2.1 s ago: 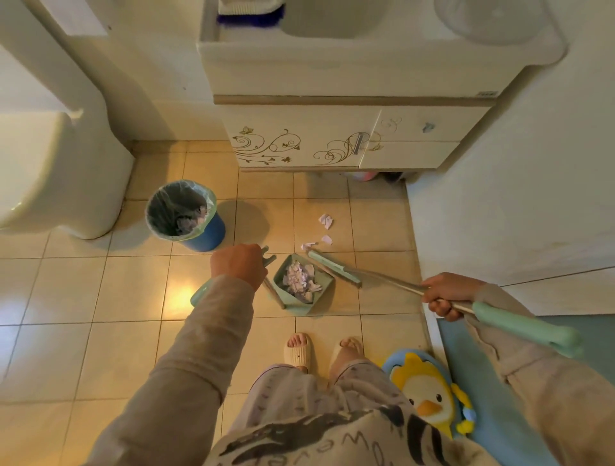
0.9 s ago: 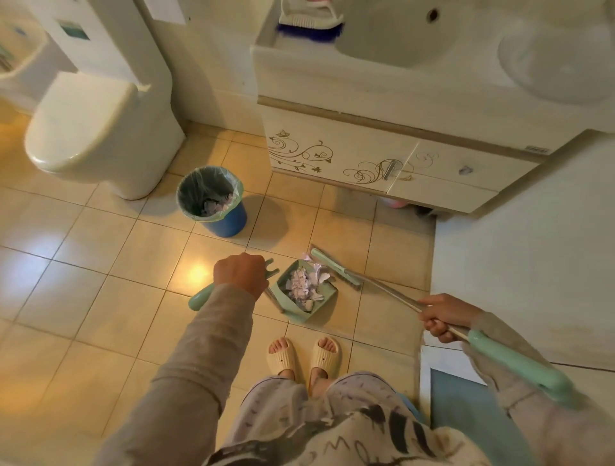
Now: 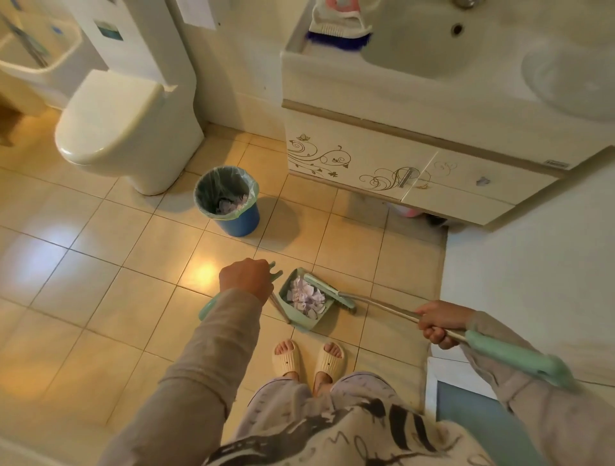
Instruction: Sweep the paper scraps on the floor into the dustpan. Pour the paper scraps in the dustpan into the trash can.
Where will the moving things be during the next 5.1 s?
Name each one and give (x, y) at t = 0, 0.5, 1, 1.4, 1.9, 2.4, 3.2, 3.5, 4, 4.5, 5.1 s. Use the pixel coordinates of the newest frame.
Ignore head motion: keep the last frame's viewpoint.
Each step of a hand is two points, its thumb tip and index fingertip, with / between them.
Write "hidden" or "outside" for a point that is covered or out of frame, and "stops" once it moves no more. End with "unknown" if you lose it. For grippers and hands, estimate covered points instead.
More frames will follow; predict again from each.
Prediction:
green broom with metal pole: (384, 306) (372, 310) (386, 318) (371, 302) (308, 290) (256, 300) (271, 283) stops
green long-handled dustpan: (304, 301) (303, 303) (300, 307) (287, 307) (184, 309) (57, 263) (123, 190) (150, 187) (146, 188) (149, 189) (158, 189)
pile of crumpled paper scraps: (306, 296) (304, 298) (303, 302) (291, 298) (198, 291) (107, 232) (185, 185) (206, 186) (209, 196) (225, 207) (225, 207)
left hand: (268, 280)/(261, 274) (271, 294)/(264, 288) (265, 309)/(253, 301) (223, 352)/(217, 341) (151, 372)/(145, 369) (66, 356)/(56, 353) (59, 301)/(69, 272) (101, 302)/(114, 274) (70, 300)/(104, 272) (100, 302)/(128, 272) (113, 343)/(122, 302)
right hand: (422, 329)/(409, 322) (384, 336)/(381, 327) (412, 348)/(409, 340) (394, 325)/(394, 322) (329, 307)/(324, 308) (275, 306)/(269, 306) (292, 294)/(287, 290) stops

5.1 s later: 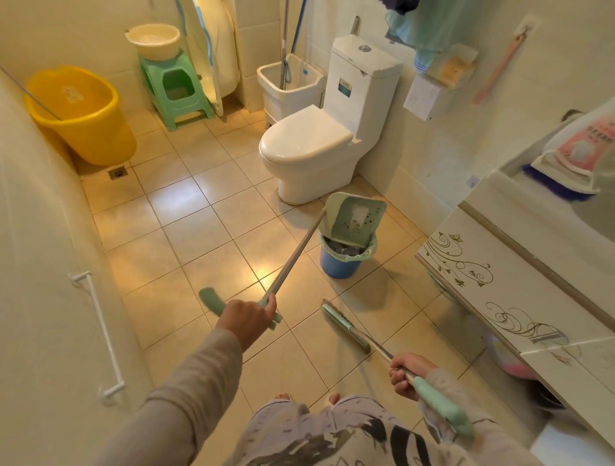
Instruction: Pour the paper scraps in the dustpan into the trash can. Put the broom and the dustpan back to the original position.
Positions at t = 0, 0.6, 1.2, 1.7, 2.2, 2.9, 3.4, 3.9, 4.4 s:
green broom with metal pole: (379, 348) (367, 350) (338, 326) (330, 277) (276, 197) (222, 152) (204, 104) (192, 70) (192, 67)
green long-handled dustpan: (352, 220) (282, 220) (224, 310) (229, 275) (192, 224) (138, 135) (142, 100) (142, 65) (161, 47)
left hand: (248, 309)/(272, 283) (227, 307)/(219, 303) (192, 330)/(185, 334) (176, 290)/(164, 299) (148, 257)/(143, 268) (102, 151)/(96, 158) (108, 108)/(101, 114) (112, 67)/(107, 71) (140, 39)/(138, 38)
right hand: (394, 373)/(398, 368) (379, 376)/(383, 374) (348, 336)/(346, 337) (342, 283)/(342, 277) (291, 203)/(289, 198) (234, 159)/(230, 152) (214, 109)/(211, 101) (199, 76)/(195, 69) (193, 75)/(192, 66)

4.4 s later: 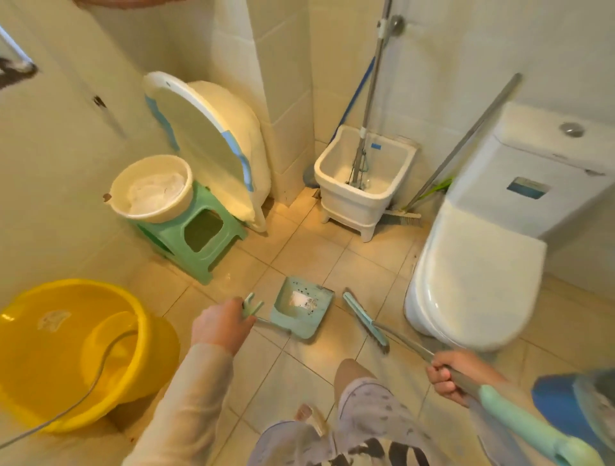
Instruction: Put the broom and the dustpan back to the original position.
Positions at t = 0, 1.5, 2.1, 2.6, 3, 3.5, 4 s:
green broom with metal pole: (411, 345) (401, 161) (457, 129) (475, 106) (480, 99) (510, 76) (490, 94)
green long-handled dustpan: (301, 307) (374, 173) (416, 154) (429, 131) (428, 125) (432, 123) (437, 125)
left hand: (256, 312)/(246, 309) (394, 139)/(400, 139) (442, 105)/(443, 113) (447, 92)/(453, 98) (458, 83)/(466, 87) (457, 82)/(475, 82) (465, 85)/(488, 80)
right hand: (431, 368)/(436, 363) (424, 148)/(417, 149) (464, 111)/(453, 119) (484, 99)/(477, 94) (488, 100)/(483, 87) (499, 83)/(500, 71) (494, 82)/(488, 96)

